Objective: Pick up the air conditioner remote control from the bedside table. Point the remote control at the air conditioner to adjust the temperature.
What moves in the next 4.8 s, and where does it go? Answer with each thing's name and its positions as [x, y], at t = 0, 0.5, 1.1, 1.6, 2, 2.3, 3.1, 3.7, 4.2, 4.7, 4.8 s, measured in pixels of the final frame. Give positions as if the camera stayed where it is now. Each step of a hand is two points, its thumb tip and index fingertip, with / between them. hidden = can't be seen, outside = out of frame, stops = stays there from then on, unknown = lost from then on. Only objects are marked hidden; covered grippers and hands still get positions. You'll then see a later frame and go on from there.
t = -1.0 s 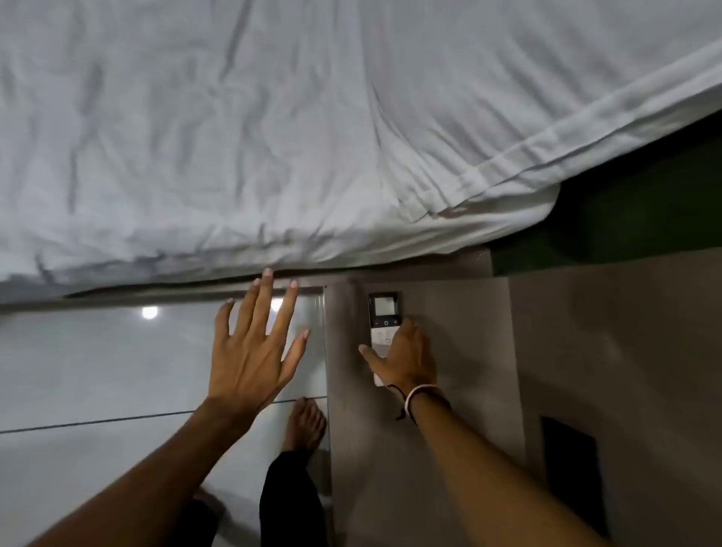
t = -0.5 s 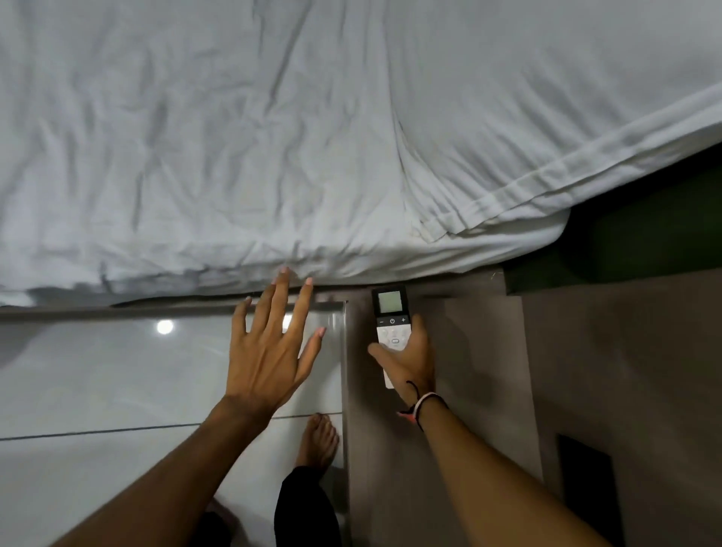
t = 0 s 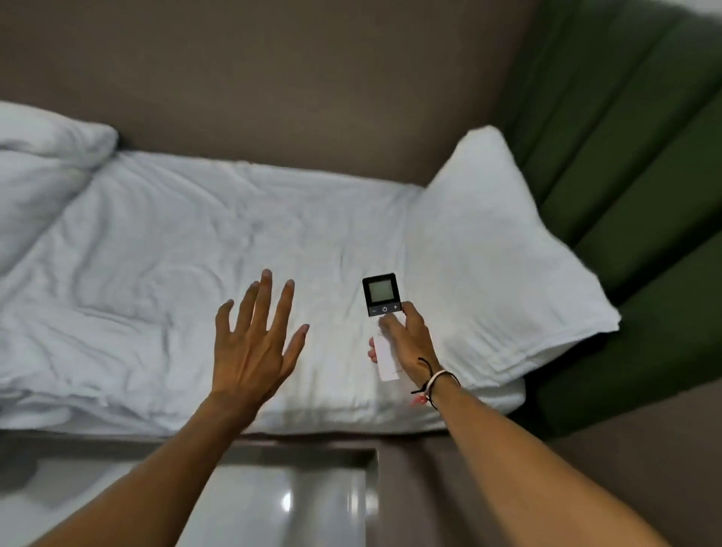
white and black air conditioner remote: [386, 326] outside hidden hidden hidden hidden hidden hidden hidden hidden hidden
left hand: [300, 324]/[282, 284] outside unknown
right hand: [382, 322]/[384, 317] outside unknown

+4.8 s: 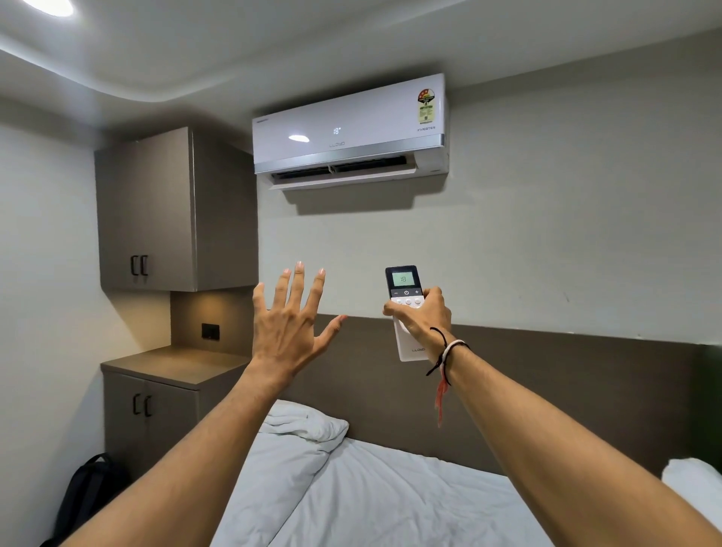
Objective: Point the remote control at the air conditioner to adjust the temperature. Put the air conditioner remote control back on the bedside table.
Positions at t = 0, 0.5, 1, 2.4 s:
white and black air conditioner remote: [408, 314] [420, 313] [523, 364] outside
left hand: [341, 316]/[317, 276] [356, 318]/[332, 277] [458, 371]/[429, 327] outside
right hand: [386, 307]/[414, 296] [400, 306]/[423, 299] [502, 353]/[518, 354] outside

